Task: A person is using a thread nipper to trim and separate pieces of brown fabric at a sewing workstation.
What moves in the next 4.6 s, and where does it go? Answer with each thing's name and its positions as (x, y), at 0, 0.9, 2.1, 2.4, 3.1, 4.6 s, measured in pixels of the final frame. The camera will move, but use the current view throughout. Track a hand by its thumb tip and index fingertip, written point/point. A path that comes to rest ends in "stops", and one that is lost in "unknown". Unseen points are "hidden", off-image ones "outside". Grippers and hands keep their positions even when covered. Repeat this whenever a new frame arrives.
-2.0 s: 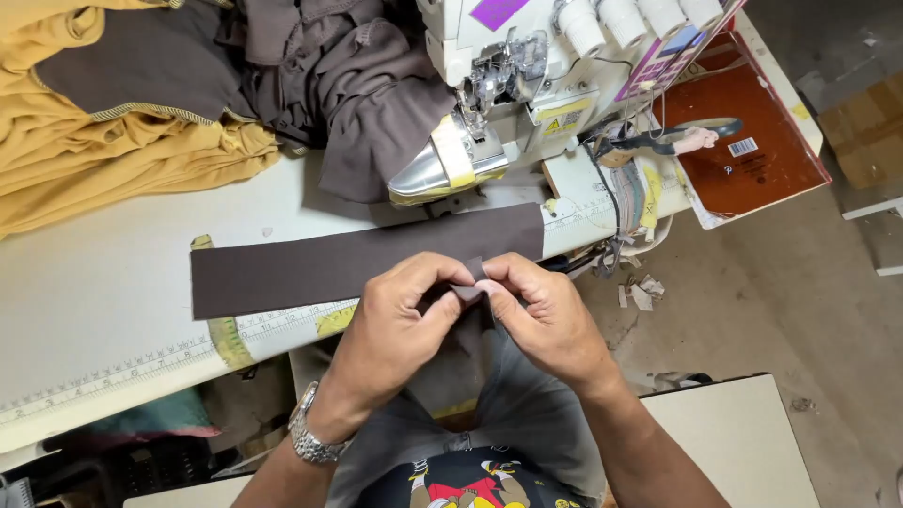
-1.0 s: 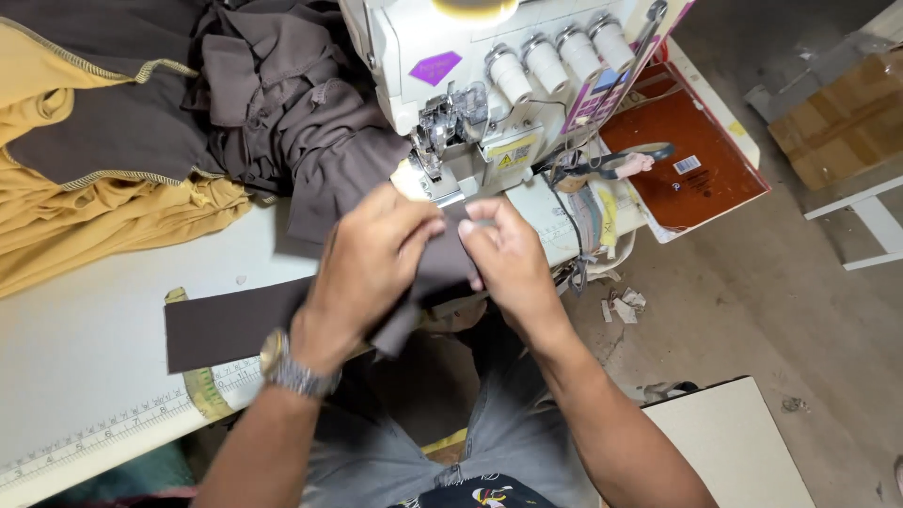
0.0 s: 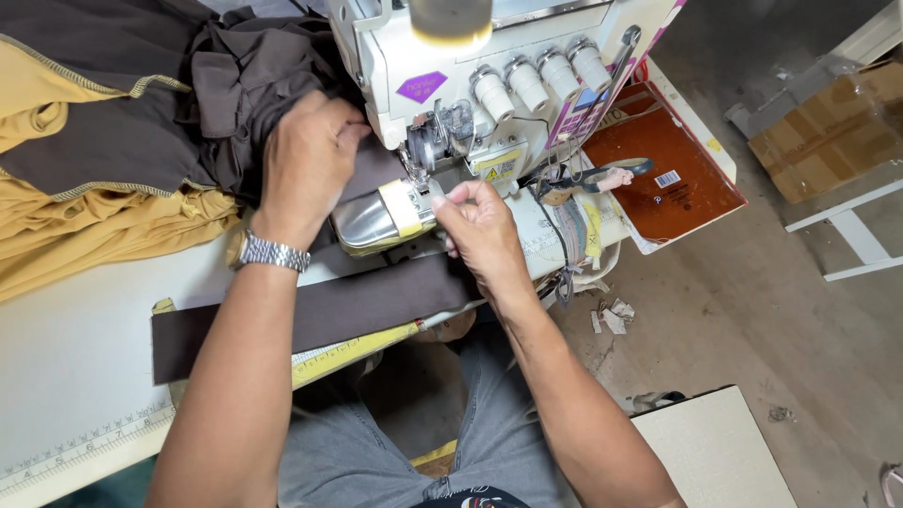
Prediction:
brown fabric strip: (370, 172) (345, 187) (345, 187) (345, 187) hidden hidden
brown fabric strip: (332, 310) (331, 316) (421, 346) (422, 345) (423, 233) (354, 190)
left hand: (357, 126)/(354, 140) (478, 278)/(482, 269) (425, 308)/(425, 312) (426, 306)/(424, 309) (420, 205)/(421, 212) (477, 271)/(479, 274)
right hand: (434, 199)/(448, 206) (491, 271)/(485, 275) (444, 307)/(437, 310) (444, 311)/(434, 315) (447, 223)/(455, 209) (527, 268)/(522, 264)

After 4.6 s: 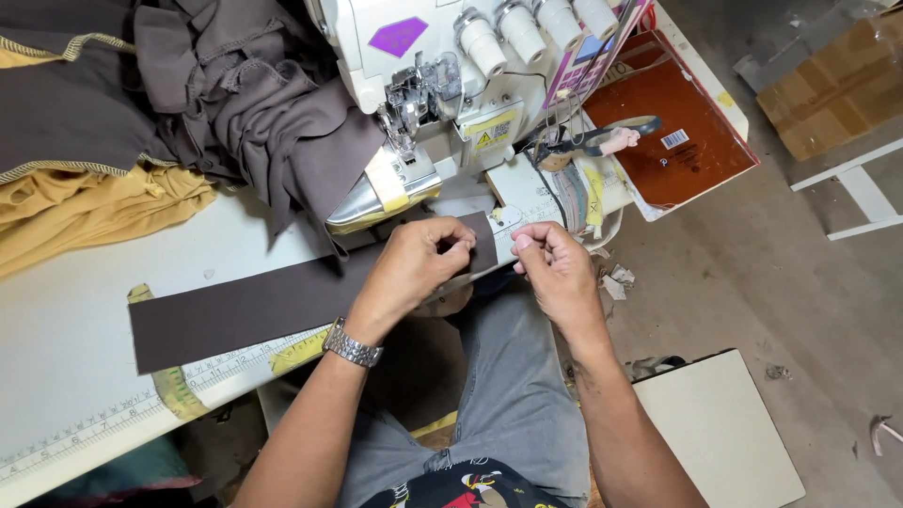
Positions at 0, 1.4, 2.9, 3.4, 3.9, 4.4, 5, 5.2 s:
brown fabric strip: (310, 296) (309, 296) (405, 328) (415, 277) (400, 197) (346, 141) (326, 171) (326, 171)
brown fabric strip: hidden hidden (210, 324) (210, 324) (210, 324) (210, 324) (312, 294) (315, 295)
left hand: (469, 244)/(472, 247) (404, 254)/(411, 246) (407, 297)/(400, 311) (409, 227)/(416, 218) (388, 160)/(392, 162) (330, 111)/(325, 100) (474, 253)/(474, 254) (467, 257)/(467, 246)
right hand: (523, 238)/(517, 235) (497, 239)/(492, 245) (425, 300)/(411, 301) (440, 221)/(429, 213) (435, 193)/(442, 183) (493, 221)/(496, 213) (538, 235)/(527, 241) (473, 248)/(482, 267)

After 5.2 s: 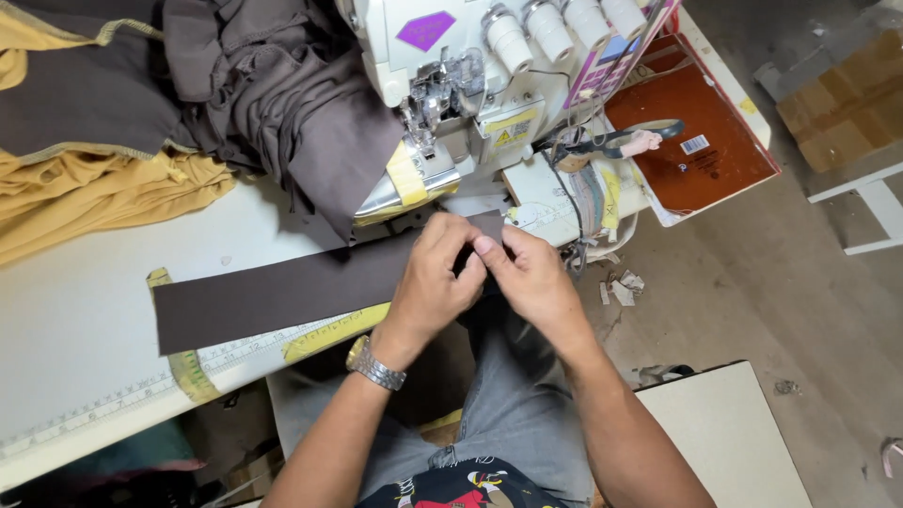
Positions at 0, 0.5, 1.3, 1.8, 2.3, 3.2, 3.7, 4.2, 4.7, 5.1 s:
brown fabric strip: (332, 282) (290, 276) (418, 322) (432, 255) (419, 185) (349, 161) stops
brown fabric strip: hidden (245, 300) (245, 300) (245, 300) (245, 300) (327, 283) (326, 283) (318, 290) (318, 255) (385, 292)
left hand: (481, 252)/(481, 241) (51, 331)/(17, 300) (433, 288)/(419, 294) (439, 210)/(441, 204) (410, 146)/(406, 147) (489, 236)/(491, 237) (447, 236)/(453, 232) (428, 259)/(428, 260) (116, 325)/(110, 264) (357, 295)/(365, 287)
right hand: (486, 244)/(494, 264) (526, 216)/(548, 241) (444, 296)/(434, 303) (460, 215)/(456, 208) (445, 174)/(453, 169) (532, 236)/(522, 232) (495, 230)/(492, 231) (444, 254)/(444, 254) (513, 197)/(497, 187) (449, 267)/(441, 268)

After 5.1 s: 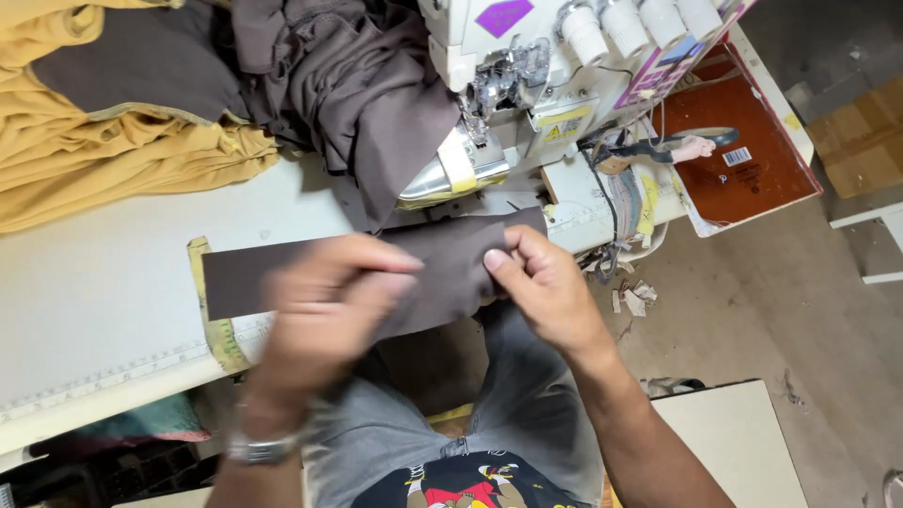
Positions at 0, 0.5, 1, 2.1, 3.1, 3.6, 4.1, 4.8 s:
brown fabric strip: (430, 275) (463, 323) (461, 319) (423, 113) (402, 153) stops
brown fabric strip: (261, 275) (261, 275) (261, 275) (261, 275) (292, 299) (460, 301) (455, 322) (455, 336)
left hand: (404, 276)/(413, 268) (482, 278)/(467, 283) (473, 282)/(467, 259) (409, 64)/(396, 81) (73, 304)/(38, 295) (473, 285)/(480, 281) (467, 295)/(471, 289) (467, 299)/(472, 299)
right hand: (490, 257)/(481, 257) (487, 284)/(472, 285) (487, 283)/(469, 294) (526, 189)/(525, 196) (549, 250)/(543, 250) (492, 287)/(485, 285) (486, 300)/(486, 276) (482, 303)/(475, 303)

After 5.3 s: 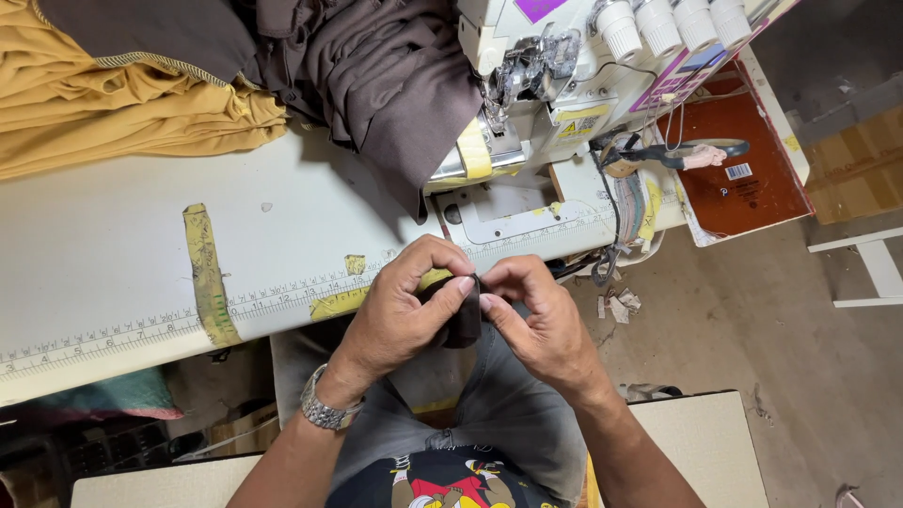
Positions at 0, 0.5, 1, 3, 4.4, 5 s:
brown fabric strip: (460, 313) (454, 306) (451, 296) hidden hidden hidden
bunch of chained brown fabric pieces: (356, 63) (356, 63) (356, 63) hidden (285, 95) (299, 168)
left hand: (470, 280)/(470, 274) (443, 266)/(443, 262) (433, 264)/(433, 262) (411, 101)/(418, 113) (162, 43)/(179, 72) (161, 248)/(165, 242)
right hand: (487, 298)/(485, 281) (480, 299)/(482, 300) (475, 301)/(485, 302) (498, 185)/(492, 159) (493, 398)/(485, 383) (789, 237)/(746, 251)

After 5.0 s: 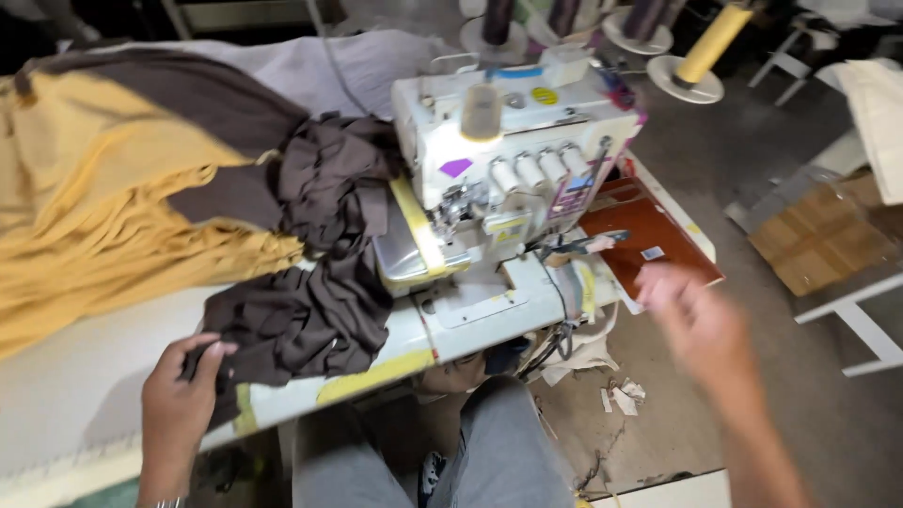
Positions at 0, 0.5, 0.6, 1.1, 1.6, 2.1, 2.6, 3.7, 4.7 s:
bunch of chained brown fabric pieces: (317, 282) (318, 272) (319, 272) (319, 274) (313, 266) (297, 245) (277, 269) (282, 286) (275, 314)
thread nipper: hidden (610, 64) (617, 63) (740, 279) (427, 395) (257, 278) (401, 482) (291, 427) (295, 456)
left hand: (218, 346)/(219, 343) (220, 346)/(219, 342) (221, 346)/(215, 343) (218, 353)/(220, 347) (162, 398)/(176, 400) (228, 463)/(235, 459) (215, 506)/outside (253, 501)/(257, 488) outside
right hand: (659, 287)/(641, 303) (613, 74)/(615, 85) (617, 75)/(617, 90) (734, 264)/(722, 252) (419, 381)/(433, 410) (261, 288)/(269, 278) (396, 498)/(386, 473) (297, 438)/(296, 424) (296, 469)/(296, 457)

